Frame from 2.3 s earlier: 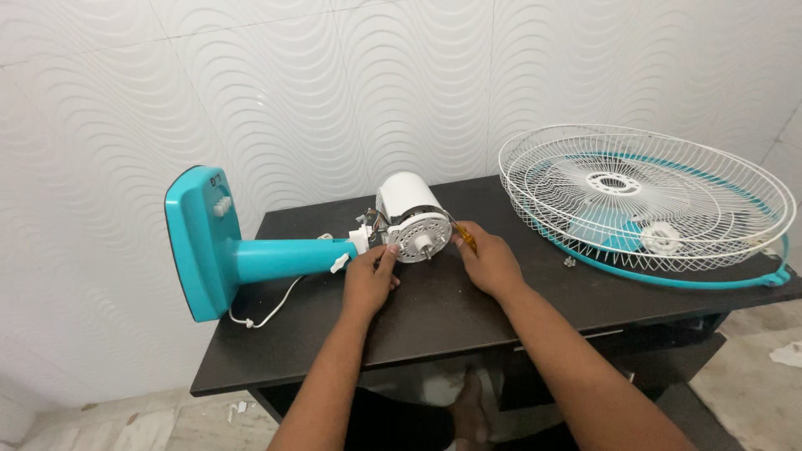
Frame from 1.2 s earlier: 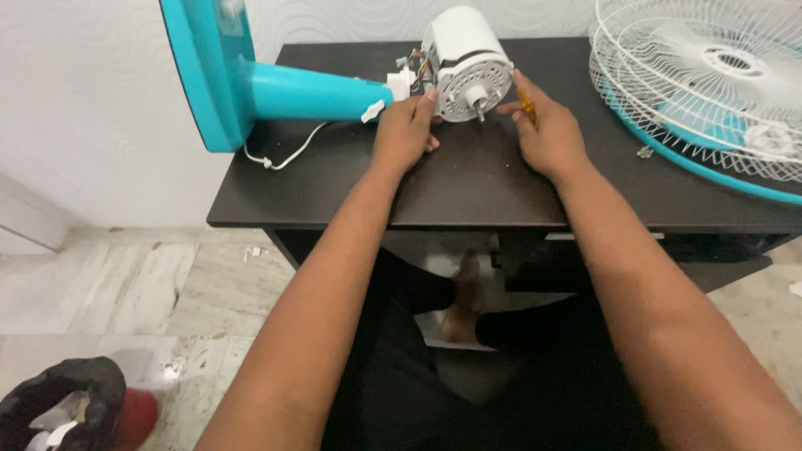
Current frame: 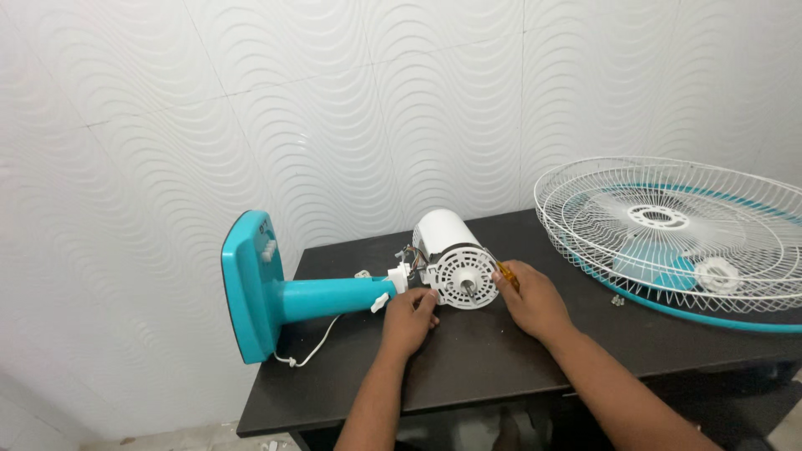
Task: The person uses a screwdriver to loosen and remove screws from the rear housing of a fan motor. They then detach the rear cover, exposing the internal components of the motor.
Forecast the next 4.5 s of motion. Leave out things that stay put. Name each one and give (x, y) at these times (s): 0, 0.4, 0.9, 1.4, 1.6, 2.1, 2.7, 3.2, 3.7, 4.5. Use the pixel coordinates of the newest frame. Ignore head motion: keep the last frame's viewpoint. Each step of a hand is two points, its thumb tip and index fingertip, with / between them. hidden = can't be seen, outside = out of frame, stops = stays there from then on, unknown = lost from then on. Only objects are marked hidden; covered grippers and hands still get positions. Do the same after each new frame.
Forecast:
yellow-handled screwdriver: (505, 272) (504, 275) (492, 291) (489, 292) (491, 291) (495, 292) (498, 288) (502, 280) (509, 282) (500, 284)
round white perforated motor cover: (466, 278) (460, 285) (469, 289) (468, 291) (466, 292) (468, 300) (472, 304) (473, 315) (483, 317) (477, 323)
left hand: (434, 294)/(436, 298) (437, 299)/(437, 301) (446, 307)/(444, 313) (434, 295)/(437, 297) (434, 297)/(433, 290) (444, 301)/(438, 293) (431, 290)/(431, 289) (430, 295)/(436, 293) (444, 285)/(448, 295) (433, 296)/(437, 296)
right hand: (494, 274)/(496, 273) (491, 288)/(494, 266) (470, 303)/(489, 269) (473, 295)/(487, 271) (473, 293)/(485, 275) (472, 295)/(480, 280) (485, 284)/(487, 281) (486, 277)/(482, 297) (492, 278)/(499, 303) (479, 289)/(491, 305)

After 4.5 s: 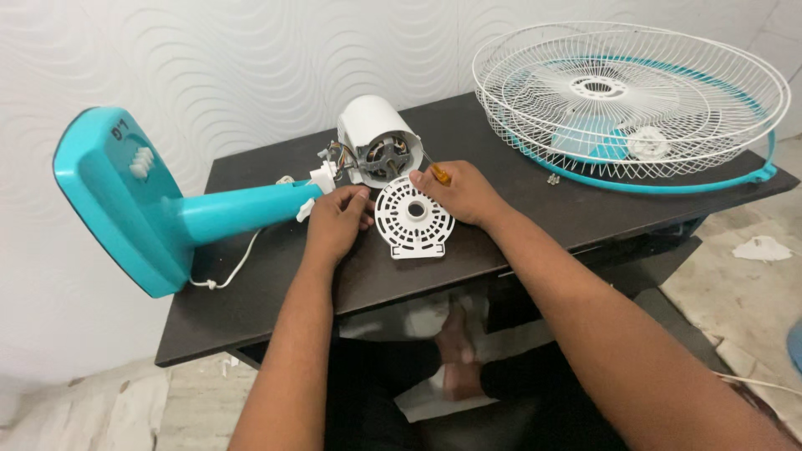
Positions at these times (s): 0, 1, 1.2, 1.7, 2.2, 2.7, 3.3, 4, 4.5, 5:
yellow-handled screwdriver: (436, 170) (477, 139) (468, 144) (472, 141) (471, 143) (633, 74) (577, 101) (514, 170) (387, 111) (386, 117)
round white perforated motor cover: (415, 215) (441, 191) (428, 195) (419, 181) (419, 180) (530, 59) (561, 103) (548, 114) stops
teal fan stand with white motor: (253, 208) (253, 208) (253, 208) (253, 208) (253, 208) (253, 208) (253, 208) (253, 208) (253, 208) (209, 176)
left hand: (366, 194)/(371, 194) (367, 190)/(376, 196) (367, 188)/(374, 191) (368, 195)/(375, 197) (367, 190)/(373, 189) (365, 186)/(373, 190) (365, 188)/(371, 190) (361, 184)/(367, 187) (277, 121)/(261, 119) (321, 124)/(314, 146)
right hand: (413, 178)/(428, 195) (445, 150)/(443, 169) (439, 154)/(444, 173) (450, 162)/(452, 166) (449, 161)/(454, 168) (580, 73)/(587, 76) (567, 123)/(578, 108) (494, 149)/(489, 175) (374, 108)/(375, 118) (373, 109)/(375, 127)

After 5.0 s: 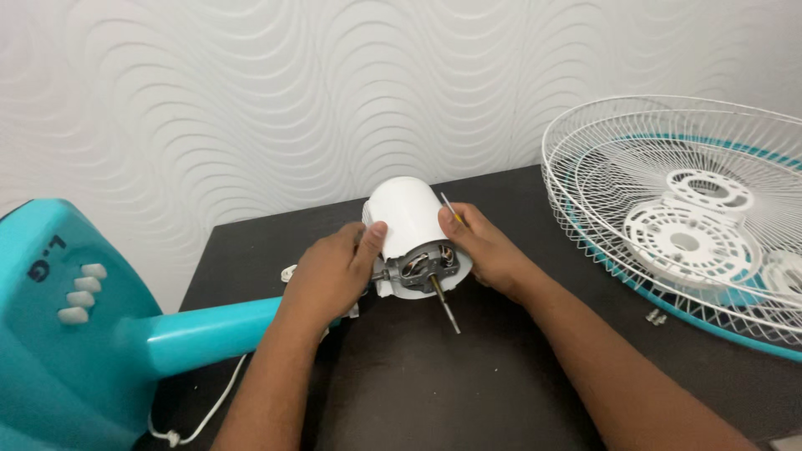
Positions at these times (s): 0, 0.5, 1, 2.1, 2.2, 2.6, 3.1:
yellow-handled screwdriver: (455, 214) (468, 239) hidden (483, 257) (485, 245) (476, 229) (512, 233)
teal fan stand with white motor: (238, 328) (242, 334) (250, 309) (265, 265) (259, 252) (234, 238) (230, 232)
left hand: (381, 225)/(366, 241) (403, 303)/(369, 275) (400, 274)/(382, 253) (393, 250)/(381, 233) (389, 239)/(374, 223) (334, 228)/(322, 218) (322, 221)/(313, 212)
right hand: (444, 210)/(437, 219) (433, 240)/(457, 253) (469, 212)/(462, 251) (499, 206)/(456, 246) (502, 200)/(456, 241) (473, 226)/(452, 227) (492, 219)/(463, 227)

